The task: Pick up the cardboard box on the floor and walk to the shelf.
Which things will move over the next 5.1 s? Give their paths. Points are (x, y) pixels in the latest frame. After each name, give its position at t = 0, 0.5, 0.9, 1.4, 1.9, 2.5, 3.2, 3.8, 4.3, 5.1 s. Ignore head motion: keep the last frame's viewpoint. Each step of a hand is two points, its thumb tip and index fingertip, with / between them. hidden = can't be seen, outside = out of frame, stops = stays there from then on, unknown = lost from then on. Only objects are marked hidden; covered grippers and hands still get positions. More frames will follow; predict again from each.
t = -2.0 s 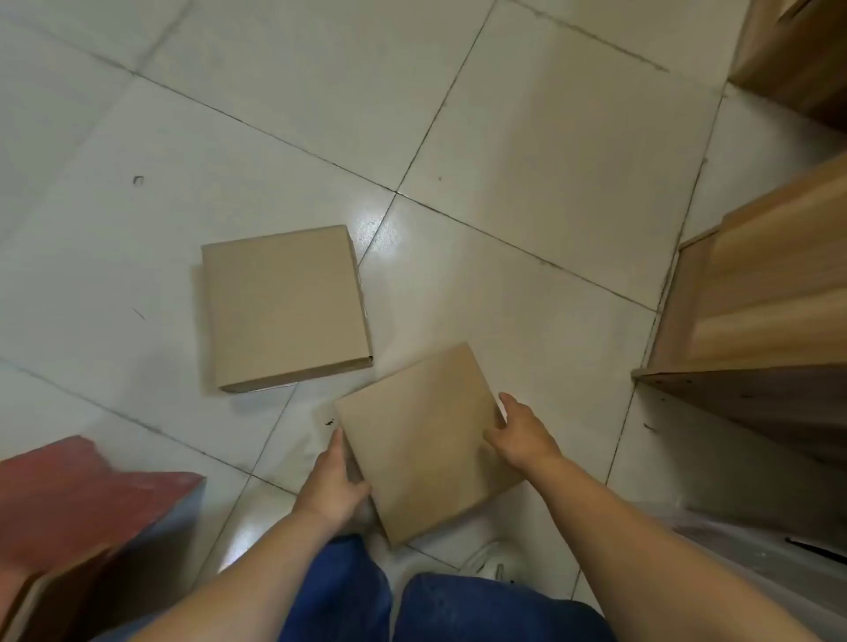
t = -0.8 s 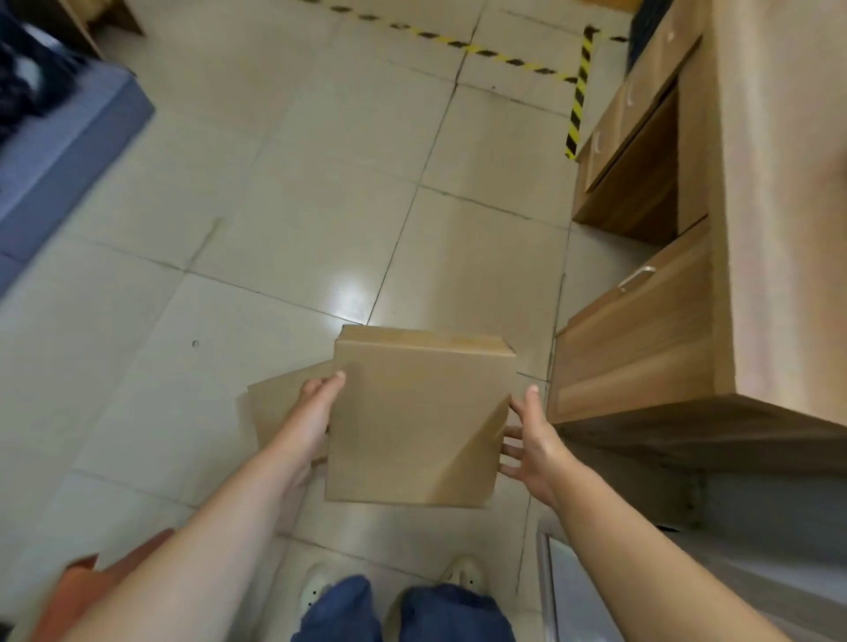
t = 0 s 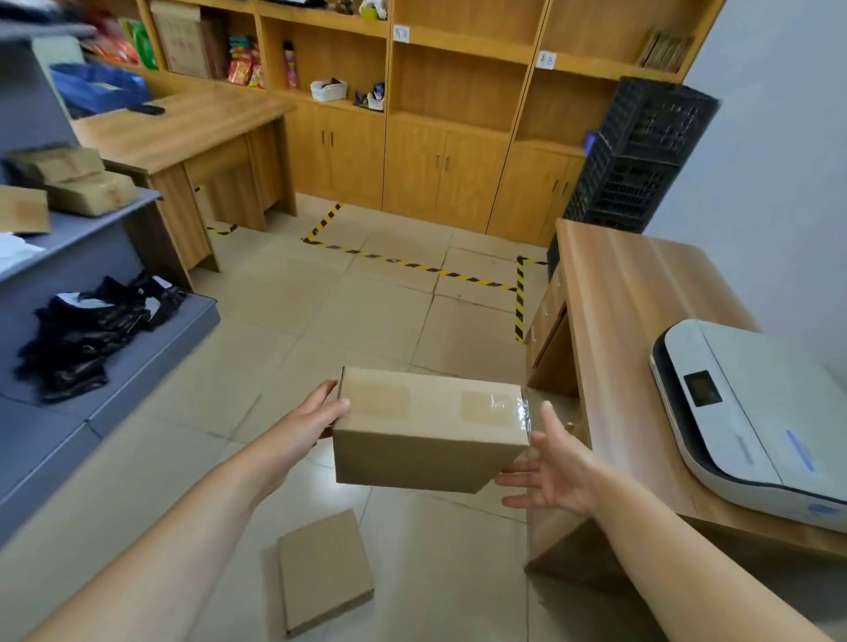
cardboard box labeled 菏泽: (430, 429) (417, 418) (436, 376) (452, 361) (437, 414) (444, 401) (444, 301) (496, 254) (537, 191) (494, 110)
left hand: (348, 399)/(342, 374) (317, 376)/(330, 377) (338, 396)/(336, 353) (348, 390)/(316, 332) (338, 420)/(343, 362) (314, 425)/(332, 358) (353, 346)/(344, 308) (419, 291)/(409, 246) (494, 235)/(492, 198) (464, 149)/(464, 115)
right hand: (542, 403)/(504, 434) (509, 404)/(496, 427) (506, 433)/(516, 408) (536, 408)/(549, 370) (553, 394)/(559, 316) (562, 346)/(582, 314) (481, 391)/(542, 325) (510, 338)/(555, 281) (549, 252)/(580, 207) (504, 155)/(526, 123)

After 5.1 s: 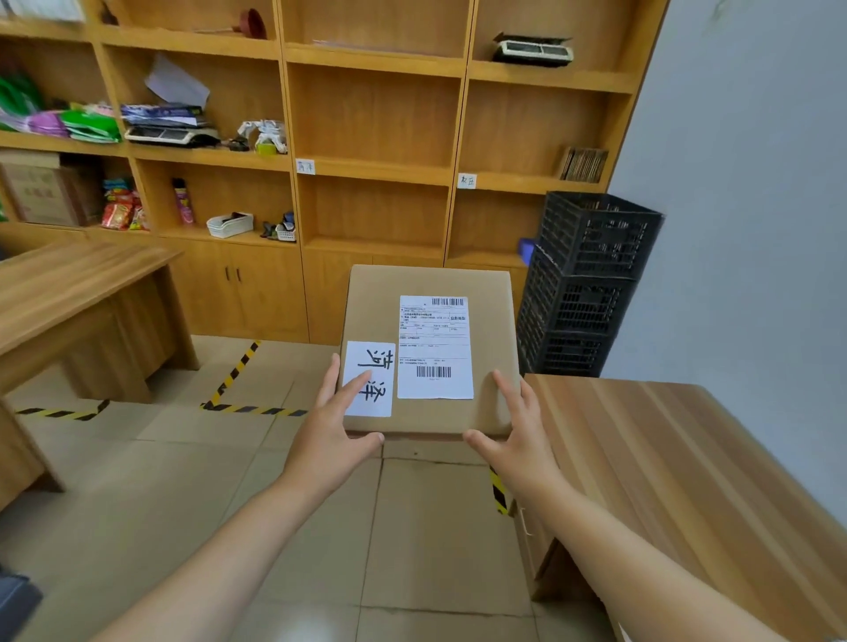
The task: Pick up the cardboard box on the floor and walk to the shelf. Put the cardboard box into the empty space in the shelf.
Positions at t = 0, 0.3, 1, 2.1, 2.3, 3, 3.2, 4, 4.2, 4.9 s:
cardboard box labeled 菏泽: (429, 351) (407, 277) (448, 199) (332, 167) (331, 169) (331, 161) (323, 154) (291, 125) (295, 126) (304, 119)
left hand: (382, 432)/(373, 369) (382, 364)/(375, 317) (420, 270)/(413, 240) (328, 222)/(324, 203) (324, 219)/(321, 201) (322, 202)/(317, 188) (316, 195)/(310, 181) (294, 166)/(291, 151) (297, 165)/(294, 150) (298, 149)/(300, 142)
right hand: (462, 431)/(493, 367) (445, 366)/(474, 318) (460, 269)/(476, 239) (356, 221)/(369, 203) (351, 220)/(363, 204) (345, 204)/(352, 190) (338, 197)/(345, 183) (314, 168)/(318, 154) (317, 166)/(321, 152) (321, 149)/(325, 141)

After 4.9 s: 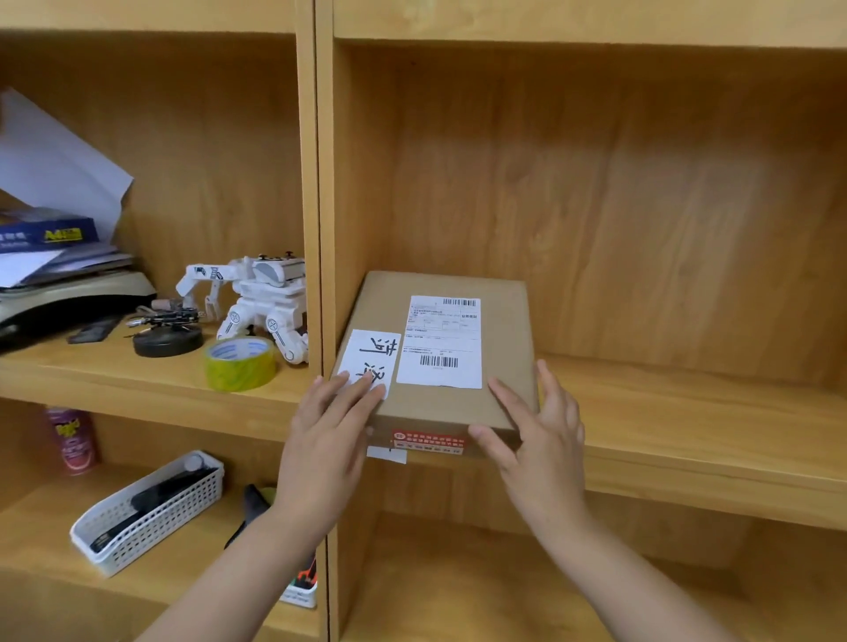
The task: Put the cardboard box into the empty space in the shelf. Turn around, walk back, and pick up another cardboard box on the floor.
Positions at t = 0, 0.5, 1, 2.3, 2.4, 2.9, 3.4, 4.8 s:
cardboard box labeled 菏泽: (439, 360) (420, 335) (398, 331) (507, 437) (507, 437) hidden hidden hidden
left hand: (363, 424)/(375, 386) (363, 399)/(383, 351) (363, 383)/(390, 326) outside outside unknown
right hand: (472, 424)/(489, 379) (474, 385)/(479, 358) (471, 377)/(473, 346) outside outside unknown

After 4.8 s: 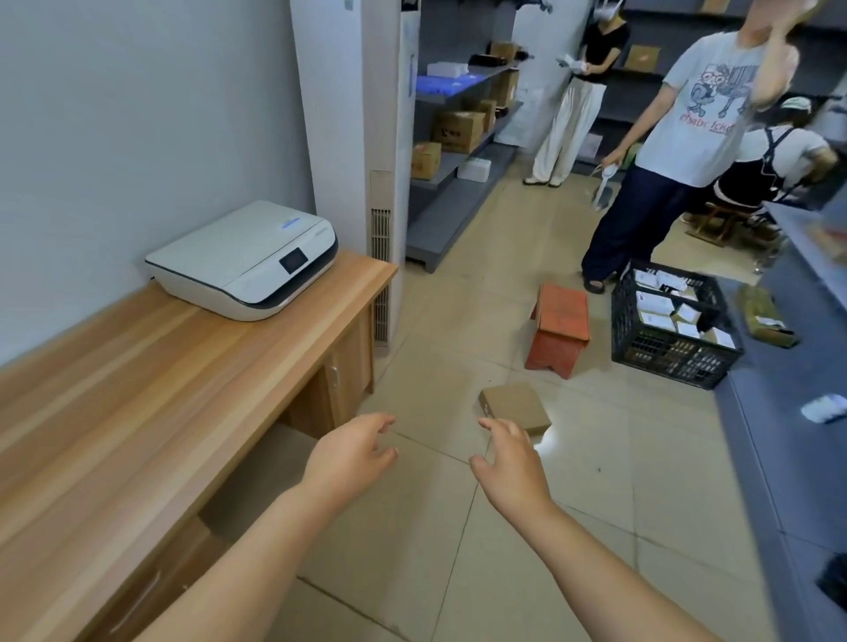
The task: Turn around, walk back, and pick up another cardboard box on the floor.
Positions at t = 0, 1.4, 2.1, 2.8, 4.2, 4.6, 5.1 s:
cardboard box labeled 枣庄: (515, 410) (515, 410) (515, 410) (515, 410) (516, 403) (517, 364) (516, 282)
left hand: (395, 445)/(395, 410) (555, 303)/(553, 297) (537, 289)/(532, 286) (534, 335)/(520, 332) (506, 405)/(501, 399) (507, 367)/(503, 357) (498, 274)/(491, 276)
right hand: (477, 453)/(480, 415) (626, 318)/(624, 307) (602, 296)/(599, 289) (579, 328)/(571, 323) (541, 398)/(534, 394) (546, 358)/(544, 349) (557, 273)/(549, 262)

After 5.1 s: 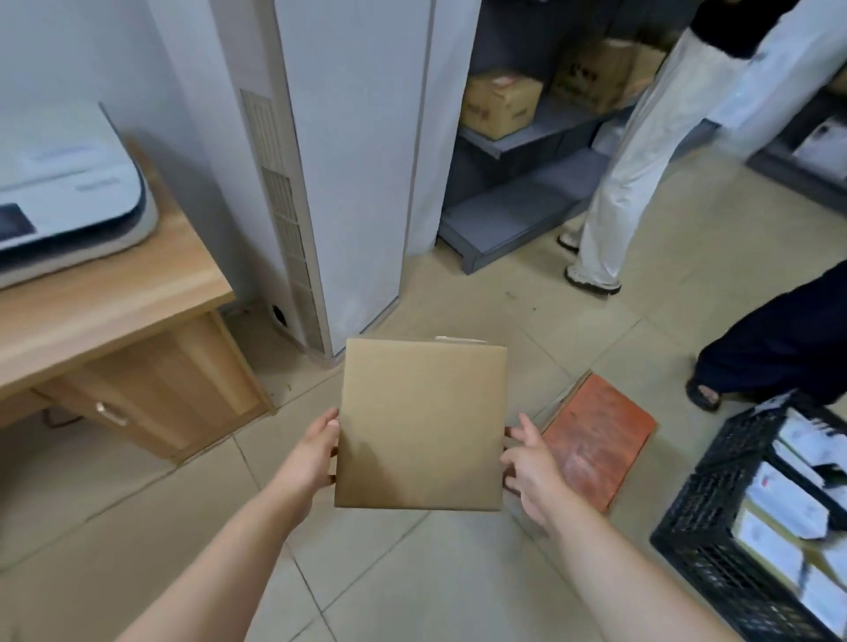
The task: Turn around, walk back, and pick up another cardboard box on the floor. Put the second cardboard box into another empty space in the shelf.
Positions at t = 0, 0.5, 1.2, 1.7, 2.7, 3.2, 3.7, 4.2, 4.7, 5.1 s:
cardboard box labeled 枣庄: (422, 424) (371, 343) (312, 310) (316, 281) (293, 347) (244, 308) (255, 203) (301, 99) (204, 84) outside
left hand: (333, 419)/(340, 405) (190, 317)/(217, 296) (68, 244)/(90, 203) (128, 368)/(79, 185) (116, 369)/(81, 218) outside/(27, 250) (51, 296)/(58, 203) (212, 167)/(151, 133) (170, 162)/(55, 134) outside
right hand: (504, 462)/(517, 415) (516, 324)/(507, 312) (510, 269)/(459, 312) (502, 233)/(442, 298) (454, 268)/(457, 213) (424, 179)/(443, 123) (374, 170)/(412, 144) (370, 170)/(428, 54) (312, 178)/(301, 38) (162, 220)/(98, 81)

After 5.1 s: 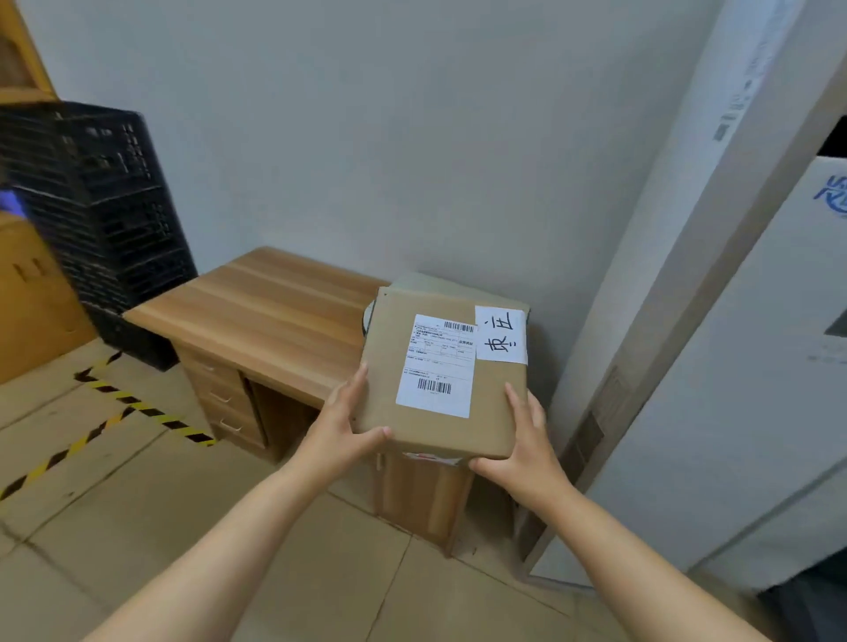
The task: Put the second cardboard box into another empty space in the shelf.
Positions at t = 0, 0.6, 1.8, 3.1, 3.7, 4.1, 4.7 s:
cardboard box labeled 枣庄: (442, 373) (246, 305) (48, 215) outside outside outside outside
left hand: (390, 429)/(365, 357) (209, 362)/(183, 315) (41, 267)/outside outside outside outside outside
right hand: (467, 466)/(503, 381) (283, 365)/(307, 292) (110, 252)/(98, 202) outside outside outside outside

